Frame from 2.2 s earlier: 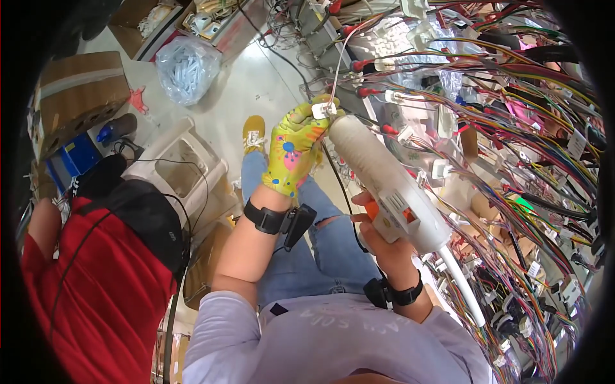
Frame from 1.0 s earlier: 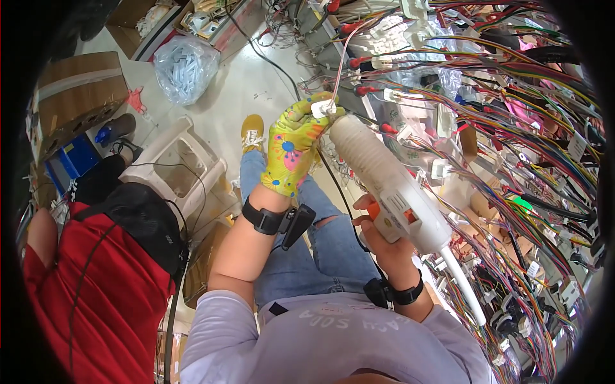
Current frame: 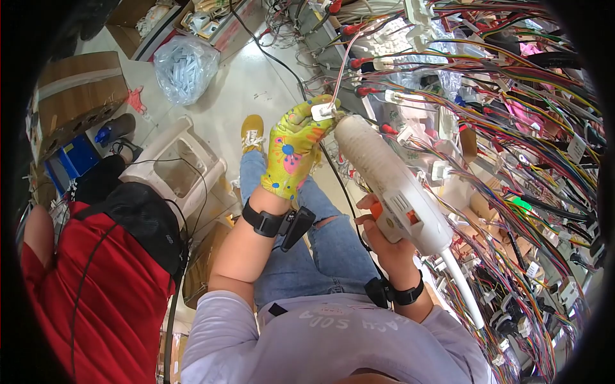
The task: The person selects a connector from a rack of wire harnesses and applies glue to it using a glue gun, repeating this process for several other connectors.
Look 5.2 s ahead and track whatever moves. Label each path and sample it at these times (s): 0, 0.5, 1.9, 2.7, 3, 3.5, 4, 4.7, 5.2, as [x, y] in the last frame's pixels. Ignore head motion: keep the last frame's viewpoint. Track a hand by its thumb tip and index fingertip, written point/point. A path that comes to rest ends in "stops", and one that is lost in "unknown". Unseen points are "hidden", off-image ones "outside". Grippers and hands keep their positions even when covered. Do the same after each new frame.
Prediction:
white hot glue gun: [394, 187] [396, 187] [386, 186] [386, 187] [389, 186] [386, 178] stops
left hand: [329, 117]/[330, 99] [328, 122]/[331, 102] [305, 110]/[323, 111] [307, 111]/[325, 111] [308, 115]/[323, 110] [308, 123]/[306, 111] [314, 125]/[310, 111] [314, 125]/[312, 111] [309, 122]/[310, 108]
right hand: [367, 226]/[376, 193] [368, 227]/[377, 194] [365, 224]/[373, 195] [365, 224]/[373, 199] [368, 227]/[375, 195] [367, 221]/[371, 184] stops

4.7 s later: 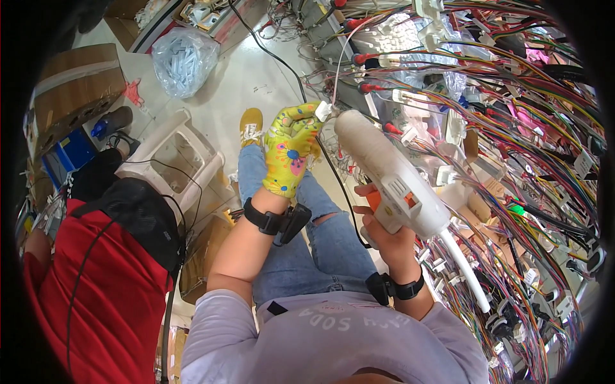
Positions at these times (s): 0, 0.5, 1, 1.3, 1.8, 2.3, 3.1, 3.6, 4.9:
white hot glue gun: [392, 177] [393, 179] [390, 176] [388, 177] [384, 178] [408, 184] [439, 197] [421, 198] [419, 200]
white connector with pale pink wires: [323, 111] [319, 110] [321, 112] [320, 111] [322, 108] [318, 56] [352, 37] stops
white connector with red and purple wires: [389, 60] [389, 60] [389, 60] [389, 60] [389, 60] [389, 60] [391, 65] [369, 107] [370, 111]
left hand: [319, 123]/[316, 108] [313, 119]/[314, 105] [308, 119]/[316, 108] [307, 118]/[314, 108] [312, 114]/[317, 104] [315, 62]/[317, 55] [381, 80]/[381, 55] [355, 117]/[357, 98] [356, 123]/[351, 107]
right hand: [367, 219]/[377, 182] [368, 221]/[377, 183] [369, 219]/[376, 182] [367, 220]/[374, 184] [366, 220]/[372, 184] [378, 229]/[388, 186] [397, 232]/[416, 193] [388, 236]/[405, 199] [389, 236]/[403, 200]

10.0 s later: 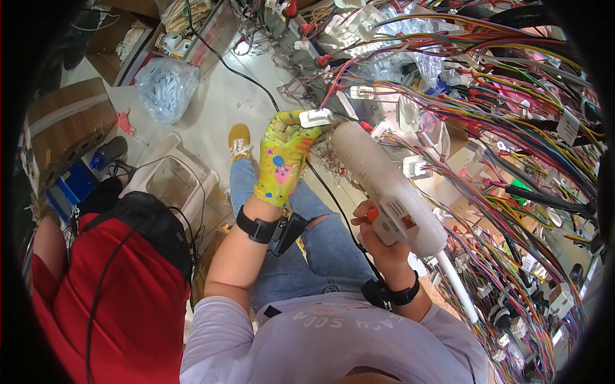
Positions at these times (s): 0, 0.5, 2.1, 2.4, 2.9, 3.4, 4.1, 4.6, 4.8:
white hot glue gun: [388, 191] [381, 195] [379, 194] [376, 196] [380, 194] [382, 193] [379, 195] [386, 188] [384, 185]
white connector with red and purple wires: [315, 118] [314, 120] [309, 126] [309, 125] [308, 127] [306, 128] [305, 127] [312, 88] [323, 68]
left hand: [314, 127]/[307, 115] [311, 128]/[304, 117] [299, 115]/[320, 111] [298, 115]/[318, 113] [298, 116]/[319, 113] [297, 117]/[319, 115] [294, 121]/[313, 117] [303, 91]/[312, 79] [302, 72]/[309, 63]

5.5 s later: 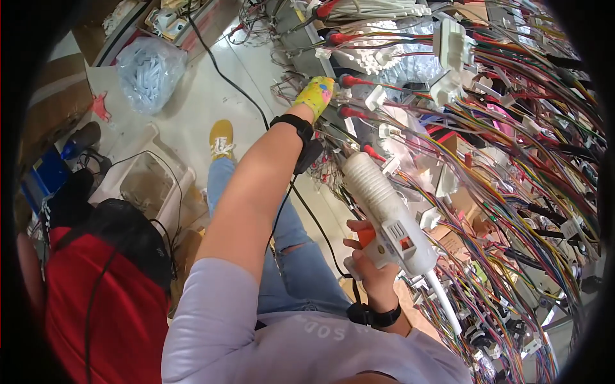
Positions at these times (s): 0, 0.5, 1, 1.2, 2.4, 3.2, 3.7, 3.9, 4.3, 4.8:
white hot glue gun: [388, 216] [390, 219] [378, 228] [381, 232] [421, 241] [467, 264] [465, 252] [463, 253] [459, 254] [405, 256]
small white connector with thin wires: hidden [345, 117] [316, 133] [325, 137] hidden [277, 87] [289, 81] [278, 76] [295, 88] [324, 99]
left hand: [330, 86]/[331, 84] [342, 114]/[351, 107] [314, 122]/[327, 118] [320, 138]/[334, 130] [359, 201]/[356, 179] [277, 97]/[273, 86] [279, 88]/[269, 78] [276, 78]/[268, 76] [294, 76]/[279, 71] [320, 111]/[319, 94]
right hand: [357, 254]/[368, 218] [357, 255]/[370, 221] [349, 265]/[357, 233] [351, 271]/[359, 236] [370, 268]/[399, 233] [400, 300]/[414, 253] [400, 290]/[422, 244] unknown

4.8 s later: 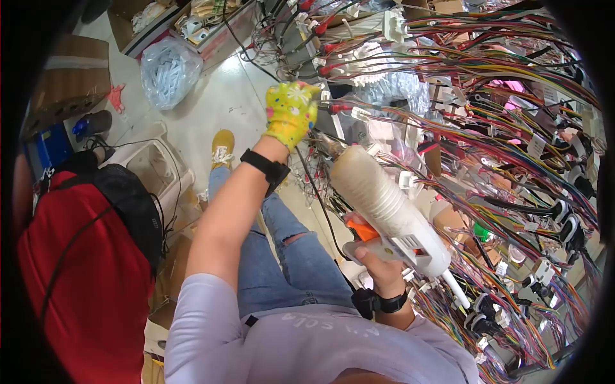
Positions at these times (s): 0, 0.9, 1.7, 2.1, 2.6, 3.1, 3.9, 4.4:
white hot glue gun: [389, 211] [388, 217] [378, 220] [372, 216] [379, 212] [379, 210] [374, 205] [343, 188]
left hand: [315, 104]/[315, 91] [346, 117]/[362, 96] [280, 133]/[278, 129] [278, 103]/[275, 94] [335, 90]/[338, 77] [338, 100]/[339, 94] [302, 80]/[306, 75] [307, 100]/[307, 98]
right hand: [357, 254]/[364, 214] [354, 258]/[356, 225] [346, 259]/[353, 226] [336, 257]/[348, 220] [342, 254]/[354, 215] [341, 251]/[353, 213] [339, 243]/[353, 206] [315, 220]/[320, 200]

